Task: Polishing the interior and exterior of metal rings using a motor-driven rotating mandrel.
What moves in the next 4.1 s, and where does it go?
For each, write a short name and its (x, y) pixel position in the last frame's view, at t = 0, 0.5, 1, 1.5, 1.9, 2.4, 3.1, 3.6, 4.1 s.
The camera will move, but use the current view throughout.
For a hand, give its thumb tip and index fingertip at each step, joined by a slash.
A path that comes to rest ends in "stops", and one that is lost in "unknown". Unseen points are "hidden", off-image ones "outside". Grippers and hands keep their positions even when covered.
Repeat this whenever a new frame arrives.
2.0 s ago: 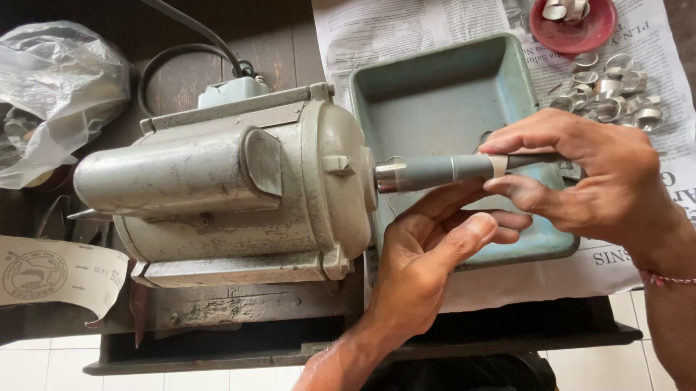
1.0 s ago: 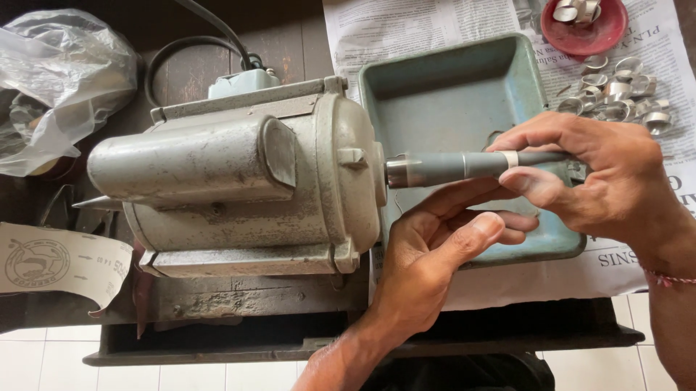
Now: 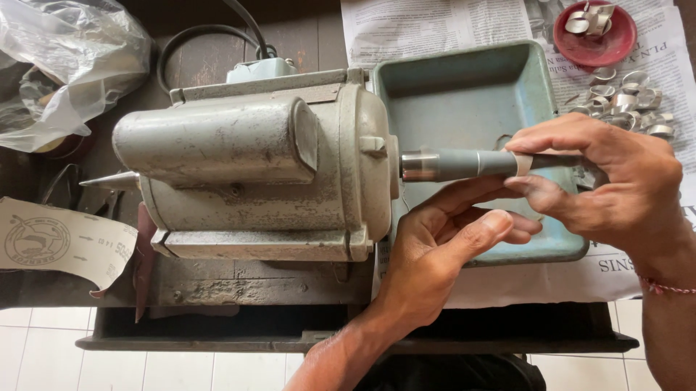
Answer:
wide silver ring: (523, 164) (525, 165) (521, 167) (517, 166) (511, 164) (511, 162) (513, 160) (599, 146) (591, 146)
right hand: (510, 180)/(524, 146) (513, 174)/(531, 147) (514, 172)/(526, 146) (511, 179)/(517, 146) (510, 179)/(510, 143) (512, 172)/(511, 141) (511, 166)/(511, 143) (612, 152)/(617, 123) (578, 169)/(589, 128)

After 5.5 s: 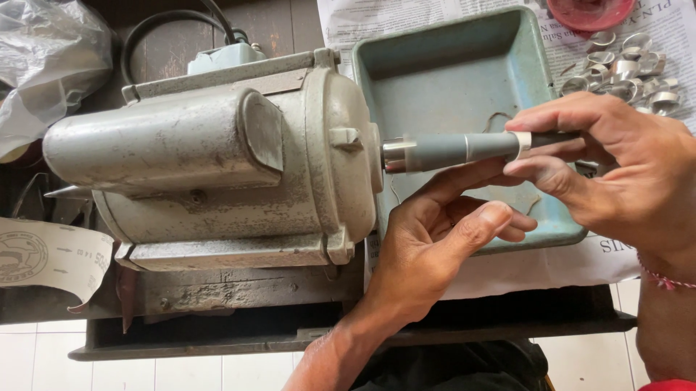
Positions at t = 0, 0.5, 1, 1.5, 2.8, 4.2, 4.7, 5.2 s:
left hand: (499, 209)/(510, 158) (500, 213)/(512, 159) (502, 213)/(512, 153) (499, 211)/(512, 156) (501, 214)/(516, 171) (496, 215)/(505, 154) (492, 212)/(505, 155) (498, 216)/(508, 163)
right hand: (522, 168)/(525, 125) (518, 165)/(527, 128) (517, 169)/(539, 124) (522, 163)/(533, 123) (512, 165)/(521, 127) (511, 165)/(521, 124) (508, 159)/(521, 122) (507, 160)/(519, 121)

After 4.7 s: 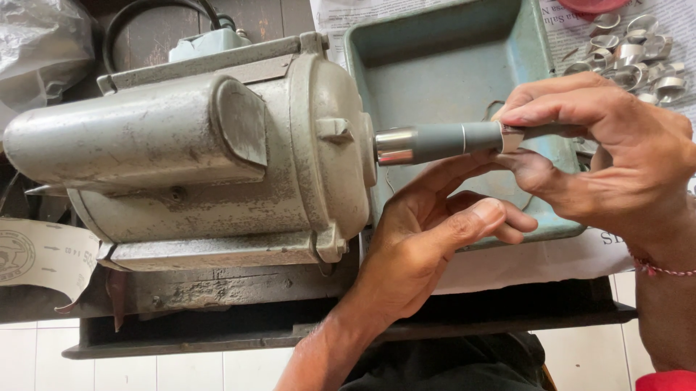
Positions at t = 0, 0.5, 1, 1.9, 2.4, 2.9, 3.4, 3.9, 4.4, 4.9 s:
wide silver ring: (510, 138) (513, 135) (511, 133) (519, 135) (519, 133) (608, 111) (616, 115) (564, 132) (535, 133) (528, 132)
left hand: (491, 207)/(504, 147) (496, 211)/(507, 154) (499, 206)/(512, 157) (503, 207)/(513, 156) (506, 208)/(518, 161) (501, 205)/(515, 156) (511, 203)/(522, 155) (514, 203)/(524, 152) (509, 202)/(521, 150) (509, 201)/(520, 148)
right hand: (507, 150)/(521, 112) (506, 151)/(519, 111) (511, 146)/(513, 113) (507, 150)/(534, 106) (512, 148)/(529, 115) (603, 120)/(614, 87) (592, 144)/(613, 94) (551, 161)/(569, 113) (536, 154)/(548, 111) (520, 148)/(535, 115)

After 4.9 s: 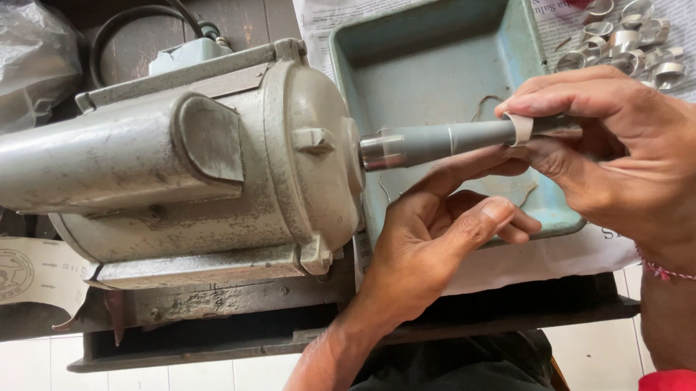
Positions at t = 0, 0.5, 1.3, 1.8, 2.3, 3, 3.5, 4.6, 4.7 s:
right hand: (512, 145)/(526, 111) (512, 141)/(522, 111) (519, 140)/(521, 110) (519, 142)/(524, 112) (519, 130)/(517, 113) (512, 128)/(509, 120) (512, 132)/(510, 119) (518, 146)/(518, 113) (516, 145)/(526, 114)

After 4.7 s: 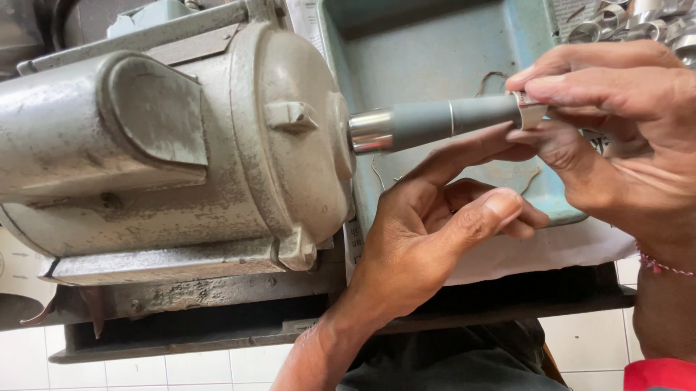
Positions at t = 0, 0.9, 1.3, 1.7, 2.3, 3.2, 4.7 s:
wide silver ring: (530, 111) (535, 110) (540, 110) (546, 110) (544, 111) (556, 109) (551, 112)
left hand: (507, 200)/(517, 130) (509, 200)/(517, 129) (513, 202)/(527, 144) (515, 199)/(527, 138) (513, 198)/(528, 141) (507, 197)/(522, 131) (507, 197)/(521, 134)
right hand: (524, 126)/(536, 91) (522, 134)/(543, 85) (520, 125)/(532, 90) (521, 117)/(541, 88) (524, 118)/(545, 86) (549, 127)/(574, 93) (536, 137)/(571, 82)

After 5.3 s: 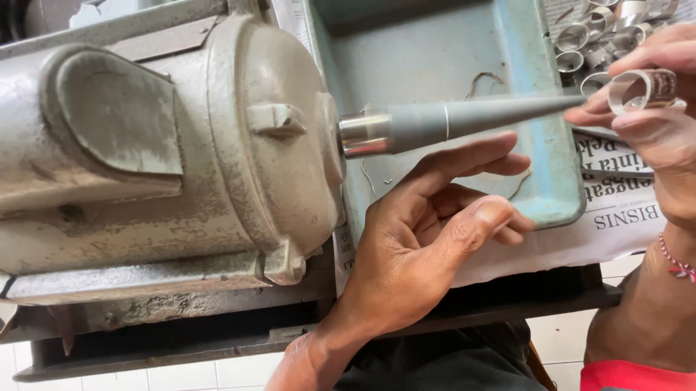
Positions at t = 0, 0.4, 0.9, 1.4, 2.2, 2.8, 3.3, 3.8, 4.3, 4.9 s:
wide silver ring: (642, 91) (642, 102) (622, 115) (679, 97) (541, 204) (546, 204) (544, 198) (554, 197) (538, 193) (536, 200)
left hand: (500, 203)/(514, 143) (504, 204)/(514, 142) (511, 205)/(522, 147) (518, 204)/(527, 156) (536, 231)/(542, 210) (531, 221)/(530, 190) (541, 219)/(540, 191) (533, 217)/(536, 178) (514, 199)/(532, 162) (508, 194)/(524, 176)
right hand: (608, 102)/(616, 69) (607, 136)/(665, 65) (574, 130)/(638, 80) (624, 118)/(654, 52) (582, 253)/(559, 159) (541, 223)/(553, 167) (579, 196)/(561, 167) (568, 202)/(575, 178) (552, 206)/(566, 191) (533, 221)/(551, 174)

